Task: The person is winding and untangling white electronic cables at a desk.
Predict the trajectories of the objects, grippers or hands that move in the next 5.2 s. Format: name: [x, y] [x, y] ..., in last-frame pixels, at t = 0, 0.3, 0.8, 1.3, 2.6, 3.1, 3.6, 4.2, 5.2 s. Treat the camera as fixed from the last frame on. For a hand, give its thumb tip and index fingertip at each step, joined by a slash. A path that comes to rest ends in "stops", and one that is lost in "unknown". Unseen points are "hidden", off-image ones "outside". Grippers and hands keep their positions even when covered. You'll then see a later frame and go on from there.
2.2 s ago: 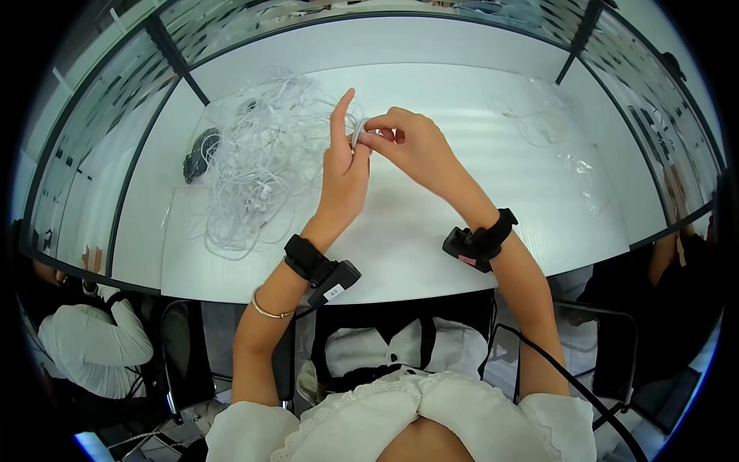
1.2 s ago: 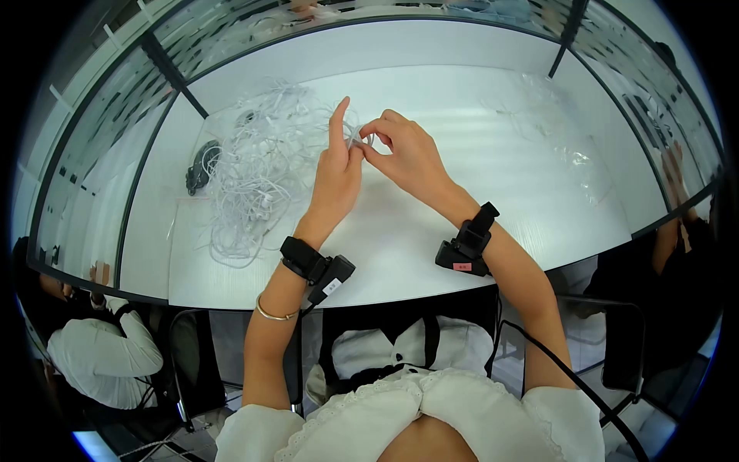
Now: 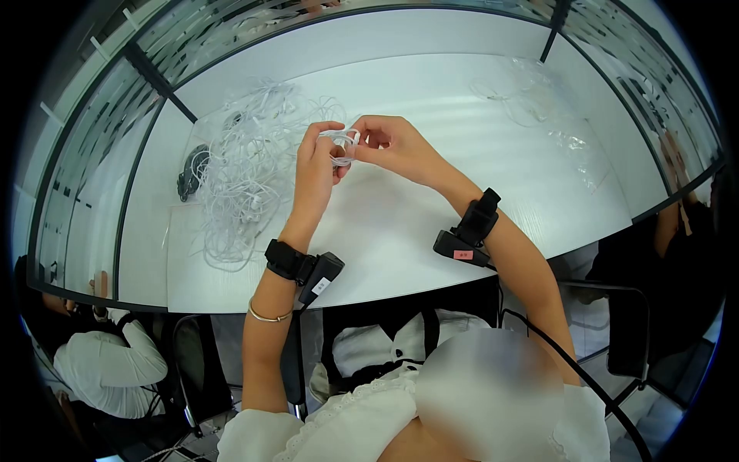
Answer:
coiled white cable: [342, 146] [340, 143] [338, 150] [375, 150] [351, 126] [360, 120] [370, 133] [360, 131] hidden
left hand: [331, 141]/[343, 129] [326, 135]/[339, 126] [327, 136]/[345, 132] [392, 163]/[383, 150] [352, 133]/[359, 137] [351, 131]/[355, 118] [390, 156]/[393, 174] [340, 129]/[350, 170] [305, 86]/[284, 70]
right hand: [350, 153]/[356, 150] [350, 154]/[348, 151] [358, 153]/[369, 164] [400, 80]/[407, 117] [379, 104]/[373, 73] [370, 108]/[370, 134] [374, 114]/[360, 118] [399, 104]/[380, 106] [381, 146]/[373, 146]

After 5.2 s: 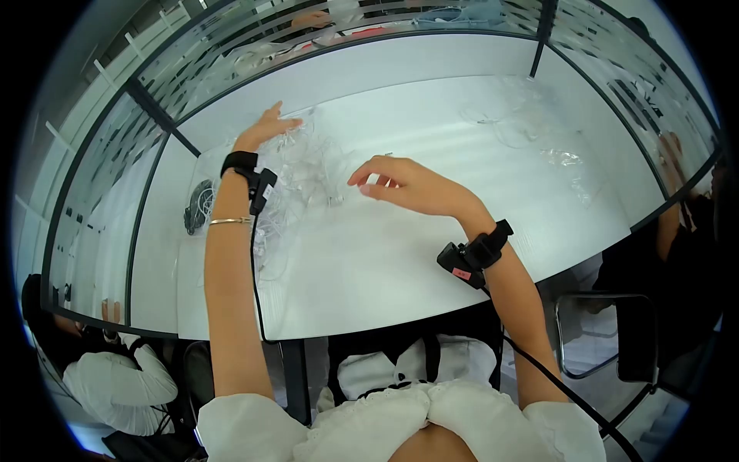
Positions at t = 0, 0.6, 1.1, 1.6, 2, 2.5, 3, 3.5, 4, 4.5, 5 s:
tangled pile of white cables: [273, 202] [242, 230] [236, 238] [226, 234] [230, 239] [230, 239] [279, 209] [258, 228] [261, 217] [261, 216] [273, 248]
white earphone cable: hidden [335, 175] [365, 174] [378, 190] [378, 190] [376, 158] [388, 81] [493, 85] [480, 101] [499, 111] [493, 123]
left hand: [299, 123]/[279, 107] [266, 240]/[268, 186] [226, 235]/[218, 211] [175, 215]/[179, 218] [247, 207]/[245, 174] [345, 175]/[343, 163] [315, 171]/[317, 165] [279, 202]/[274, 173] [264, 181]/[258, 168] [239, 157]/[239, 166] [287, 218]/[287, 218]
right hand: [366, 186]/[360, 185] [341, 171]/[349, 169] [535, 84]/[532, 85] [549, 110]/[549, 110] [415, 116]/[401, 96] [378, 153]/[378, 152] [455, 8]/[446, 30] [571, 17]/[563, 20] [492, 51]/[494, 68] [547, 58]/[548, 77] [522, 64]/[523, 80]

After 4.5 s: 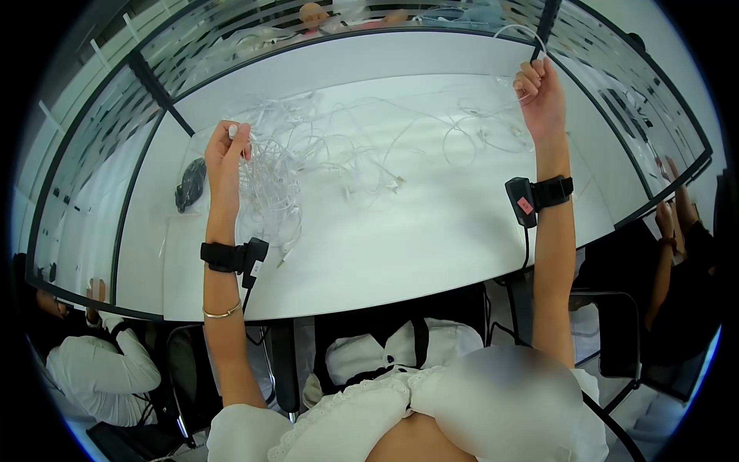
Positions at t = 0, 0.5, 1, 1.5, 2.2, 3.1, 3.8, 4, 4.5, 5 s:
tangled pile of white cables: [266, 185] [278, 215] [282, 214] [281, 216] [286, 204] [285, 203] [210, 195] [204, 198] [212, 202] [230, 208]
white earphone cable: [497, 104] [490, 115] [507, 102] [472, 116] [507, 119] [526, 118] [565, 121] [569, 139] [570, 140] [545, 116]
left hand: [246, 127]/[245, 136] [292, 188]/[290, 189] [286, 154]/[295, 163] [295, 204]/[305, 179] [322, 204]/[322, 188] [321, 215]/[323, 195] [194, 199]/[197, 180] [177, 202]/[179, 186] [172, 212]/[168, 178] [173, 204]/[182, 174]
right hand: [544, 61]/[543, 76] [521, 64]/[520, 78] [576, 73]/[564, 70] [502, 91]/[495, 109] [565, 81]/[550, 83] [587, 89]/[576, 90] [639, 90]/[627, 86] [634, 99]/[621, 94] [623, 78]/[610, 78] [587, 59]/[567, 63]

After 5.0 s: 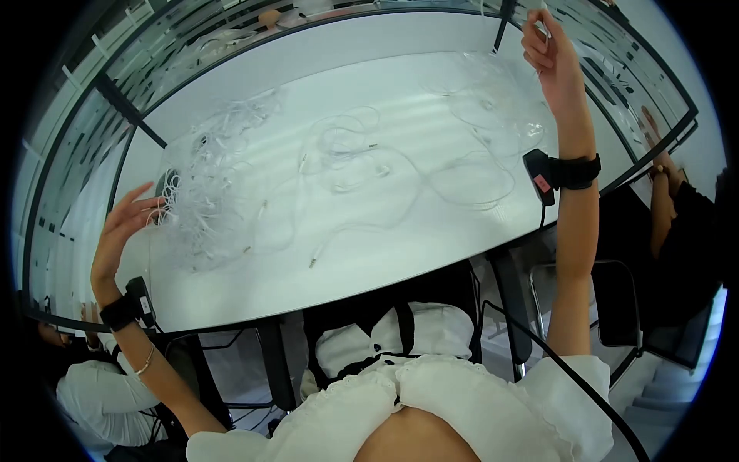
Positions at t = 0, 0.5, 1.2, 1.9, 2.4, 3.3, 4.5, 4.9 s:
white earphone cable: [508, 81] [298, 102] outside [133, 93] [118, 125] [314, 98] [353, 44] [393, 25]
left hand: [144, 218]/[151, 187] [306, 143]/[313, 169] [72, 72]/[70, 94] unknown
right hand: [547, 16]/[526, 24] [335, 104]/[350, 120] [507, 39]/[496, 57] [320, 246]/[335, 229] [302, 243]/[310, 235] [435, 88]/[451, 109] [410, 4]/[424, 43] outside/[548, 30]

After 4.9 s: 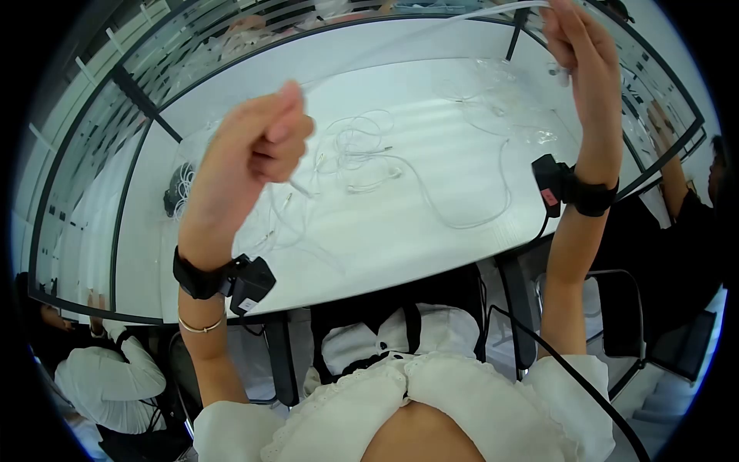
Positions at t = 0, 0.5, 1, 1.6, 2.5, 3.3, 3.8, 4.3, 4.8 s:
white earphone cable: [410, 35] [254, 47] [266, 85] [305, 51] [368, 57] [263, 96] [259, 101] [273, 87] [294, 74]
left hand: [284, 83]/[263, 135] [140, 34]/[129, 79] [194, 22]/[194, 55] [253, 7]/[292, 38] [335, 17]/[354, 55] [202, 38]/[213, 57] [204, 46]/[206, 59] [226, 23]/[231, 48] [241, 19]/[246, 44]
right hand: [563, 4]/[556, 40] [376, 87]/[396, 114] [346, 133]/[360, 155] [320, 125]/[309, 129] outside/[357, 24] [289, 111]/[283, 153] [316, 103]/[288, 116] [317, 108]/[316, 91] [313, 109]/[315, 114]

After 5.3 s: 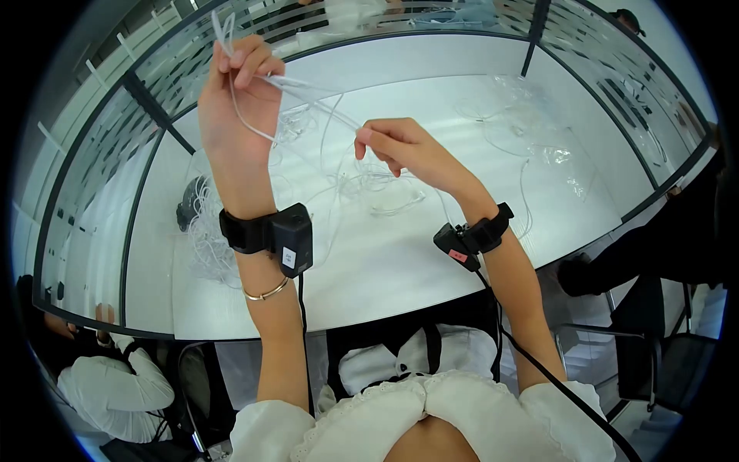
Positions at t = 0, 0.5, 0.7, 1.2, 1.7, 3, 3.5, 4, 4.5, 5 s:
white earphone cable: [294, 92] [292, 116] [303, 121] [312, 127] [299, 134] [418, 84] [420, 88] [376, 106] [385, 123] [340, 123]
left hand: [219, 43]/[220, 68] [229, 52]/[227, 75] [239, 37]/[248, 66] [226, 59]/[225, 75] [201, 89]/[205, 101] [394, 101]/[374, 128] [384, 100]/[348, 125] [325, 75]/[287, 111] [336, 146]/[317, 173] [336, 138]/[347, 165]
right hand: [363, 131]/[366, 160] [354, 173]/[351, 166] [376, 105]/[369, 89] [355, 138]/[372, 180] [357, 146]/[369, 177] [458, 64]/[456, 91] [467, 69]/[464, 94] [436, 115]/[457, 140] [448, 88]/[461, 117] [350, 145]/[353, 156]

